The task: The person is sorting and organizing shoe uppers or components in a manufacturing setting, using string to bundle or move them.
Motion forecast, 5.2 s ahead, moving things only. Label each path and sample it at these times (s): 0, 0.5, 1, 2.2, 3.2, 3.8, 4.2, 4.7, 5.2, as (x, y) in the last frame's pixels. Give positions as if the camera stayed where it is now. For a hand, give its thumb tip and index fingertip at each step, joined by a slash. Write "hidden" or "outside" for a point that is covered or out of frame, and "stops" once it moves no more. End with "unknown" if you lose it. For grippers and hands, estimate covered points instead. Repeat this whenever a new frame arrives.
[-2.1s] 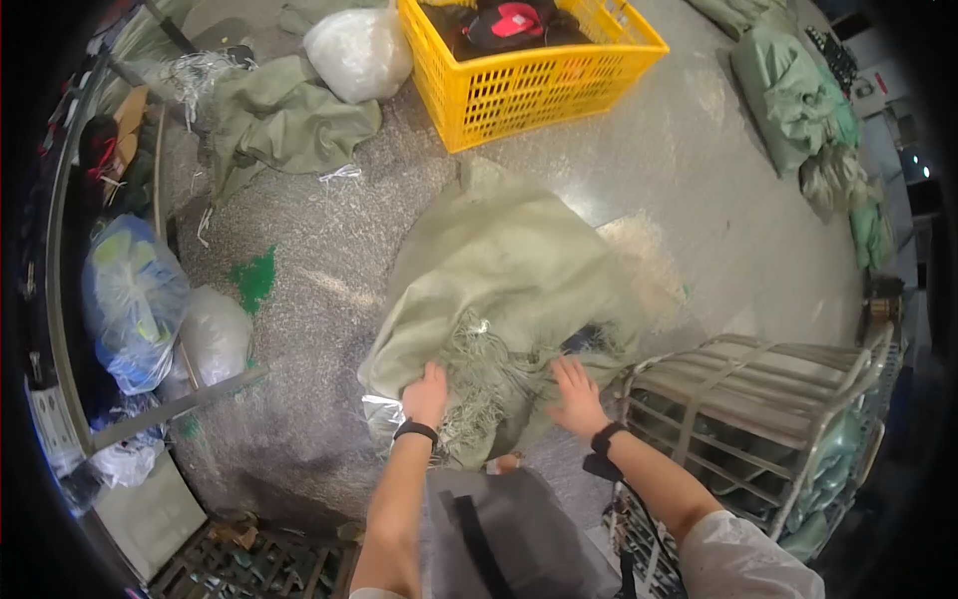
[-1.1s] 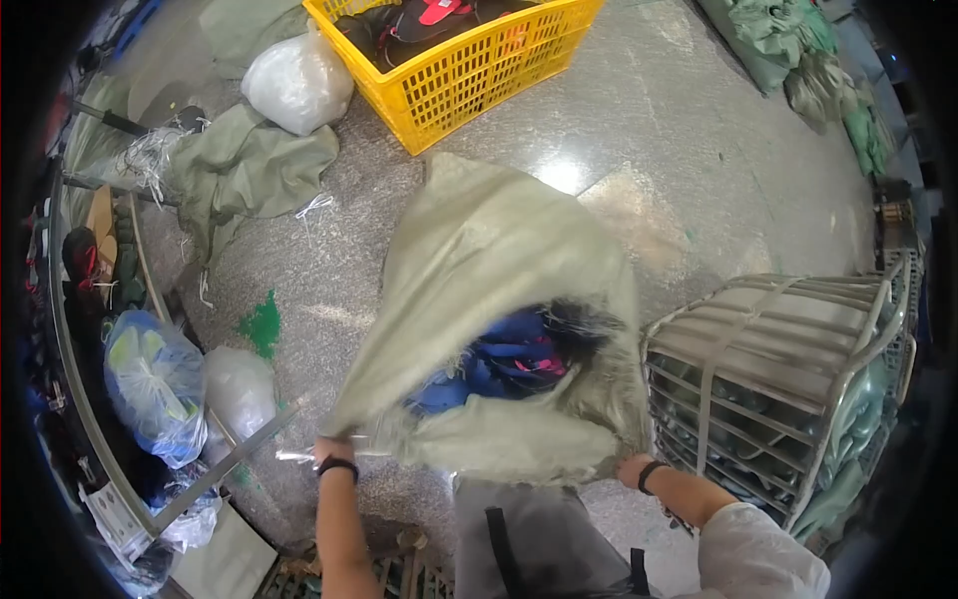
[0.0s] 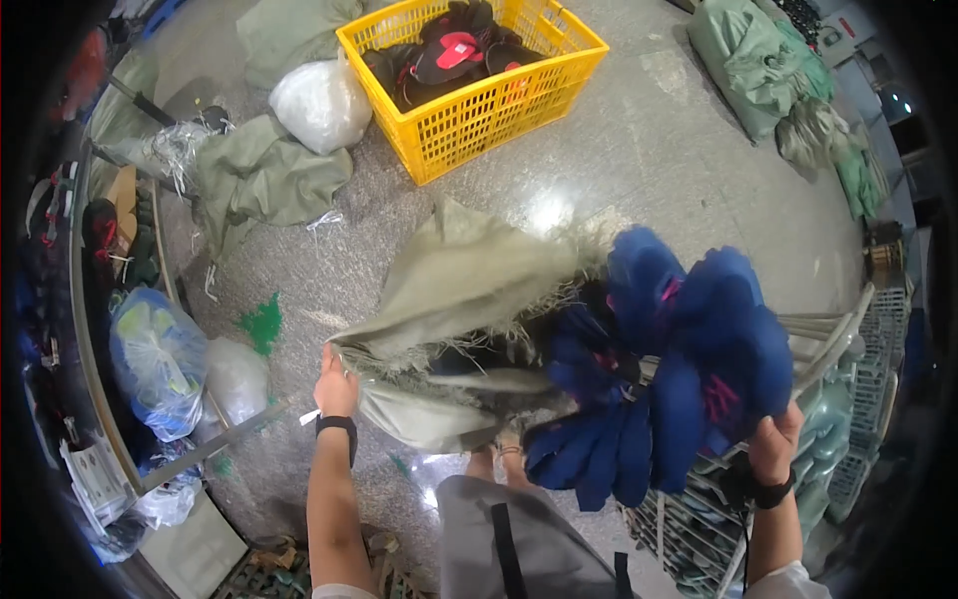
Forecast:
green woven sack: (457, 322) (421, 360) (421, 360) hidden hidden hidden hidden hidden hidden
loose stack of blue shoe uppers: hidden hidden hidden hidden hidden (82, 443) (60, 432) (78, 442) (114, 496)
left hand: (354, 376)/(336, 355) (445, 510)/(418, 476) (263, 559)/(254, 546) unknown

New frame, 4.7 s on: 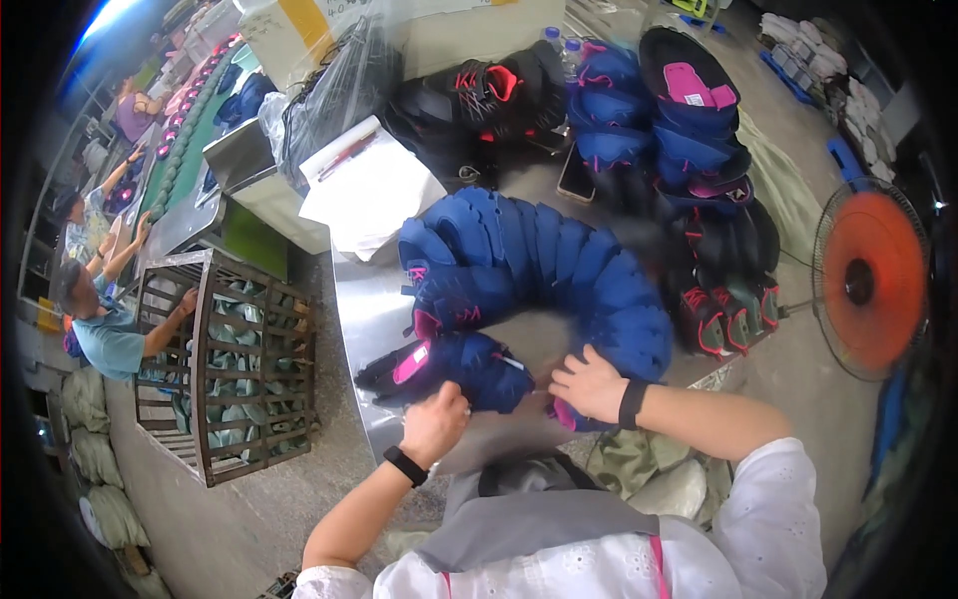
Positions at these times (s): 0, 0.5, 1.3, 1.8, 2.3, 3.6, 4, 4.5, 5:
strung bundle of blue shoe uppers: (539, 277) (553, 277) (543, 281) (567, 278) (567, 278) (619, 288) (603, 292) (627, 302) (627, 302)
loose stack of blue shoe uppers: (449, 374) (377, 336) (382, 335) (381, 330) (421, 349) (456, 278) (448, 275) (442, 280) (444, 292)
white plastic string: (536, 427) (598, 416) (495, 361) (539, 361) stops
left hand: (468, 415)/(461, 412) (330, 354)/(334, 340) (401, 386)/(380, 356) (406, 357)/(399, 331) (421, 367)/(424, 335) (485, 256)/(487, 251) (487, 264)/(487, 259) (400, 255)/(405, 226) (406, 316)/(400, 285)
right hand: (573, 400)/(559, 388) (627, 426)/(634, 427) (544, 364)/(545, 361) (458, 371)/(471, 313) (475, 421)/(496, 376) (521, 275)/(522, 271) (615, 177)/(613, 176) (472, 278)/(518, 231) (468, 268)/(476, 224)

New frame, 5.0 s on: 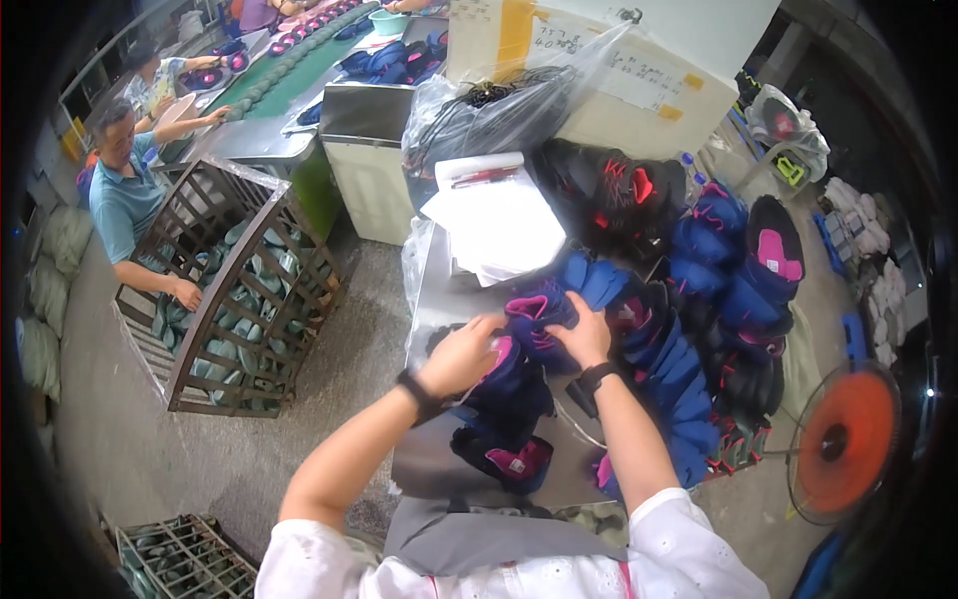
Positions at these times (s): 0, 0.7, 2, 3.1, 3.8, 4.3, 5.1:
strung bundle of blue shoe uppers: (666, 389) (666, 389) (666, 389) (666, 389) (666, 389) (666, 389) (619, 422)
loose stack of blue shoe uppers: (536, 344) (566, 286) (276, 324) (381, 46) (393, 56) stops
white plastic string: (576, 427) (576, 427) (576, 427) (576, 427) (576, 427) (576, 427) (537, 310)
left hand: (496, 353)/(501, 322) (485, 446)/(478, 447) (227, 375)/(225, 342) (355, 73)/(358, 54) (361, 83)/(371, 75) (518, 278)/(554, 267) (607, 260)/(604, 269)
right hand: (551, 329)/(573, 295) (566, 346)/(551, 319) (335, 325)/(340, 307) (392, 34)/(401, 25) (312, 173)/(312, 168) (502, 448)/(512, 451) (689, 563)/(682, 555)

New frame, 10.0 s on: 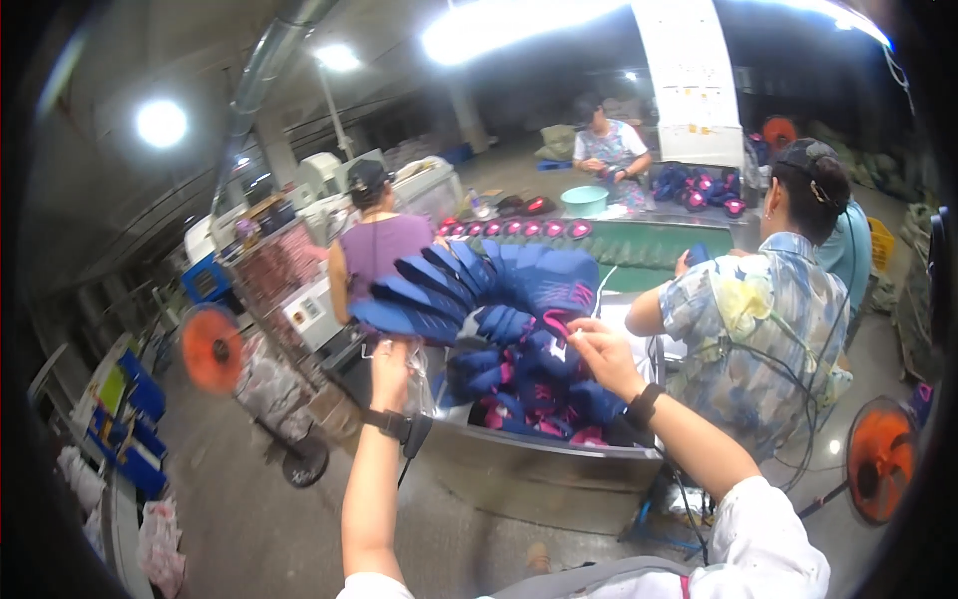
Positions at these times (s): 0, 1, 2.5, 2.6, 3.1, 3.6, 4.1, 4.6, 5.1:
strung bundle of blue shoe uppers: (486, 288) (542, 356) hidden hidden hidden hidden hidden hidden hidden
white plastic string: (419, 374) (634, 552) hidden hidden hidden hidden (931, 317) (907, 284) (888, 257)
left hand: (402, 334)/(411, 338) (624, 559)/(629, 551) unknown
right hand: (577, 340)/(574, 343) (754, 597)/outside unknown

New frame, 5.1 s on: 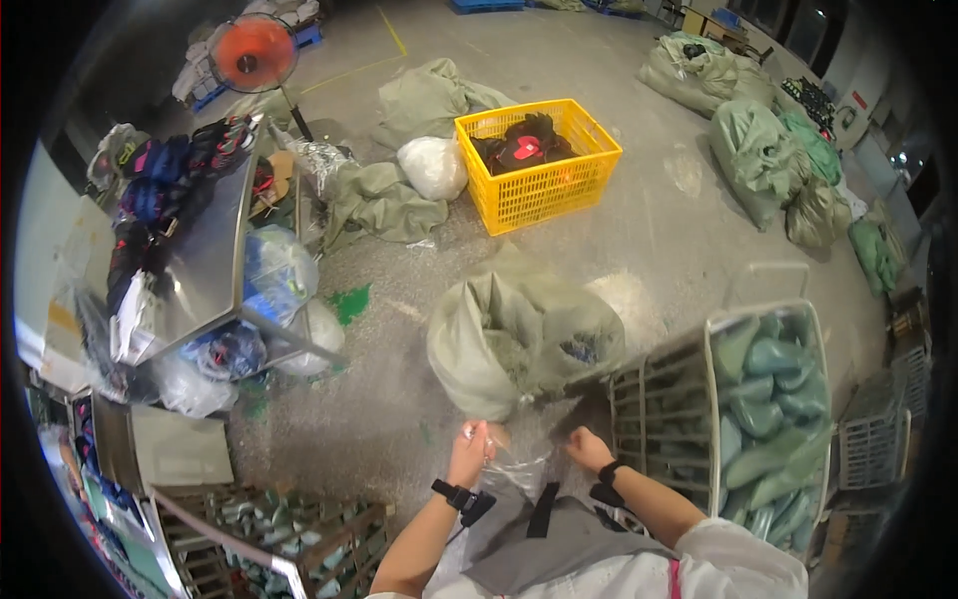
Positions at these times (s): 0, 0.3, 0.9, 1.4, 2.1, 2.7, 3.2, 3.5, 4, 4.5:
green woven sack: (521, 332) (521, 332) (534, 346) (512, 320) (476, 320) (479, 325) (485, 335) (470, 331) (480, 318) (488, 305)
white plastic string: (501, 464) (445, 369) (460, 422) (400, 398) (417, 401) (432, 405) (420, 452) (412, 433) (419, 419) hidden
strung bundle of blue shoe uppers: hidden hidden hidden hidden (512, 369) (512, 369) (512, 369) (505, 373) (533, 321) (570, 34)
left hand: (484, 428)/(491, 431) (494, 364)/(498, 354) (505, 410)/(504, 413) (439, 386)/(422, 360) (388, 381)/(376, 376) (467, 393)/(465, 367) (458, 434)/(459, 434) (451, 422)/(449, 418) (469, 394)/(470, 388) (488, 367)/(497, 353)
right hand: (567, 447)/(574, 441) (585, 400)/(586, 400) (581, 427)/(581, 432) (531, 368)/(547, 351) (509, 327)/(511, 322) (516, 365)/(519, 363) (484, 379)/(485, 379) (476, 372)/(488, 377) (556, 278)/(553, 272) outside

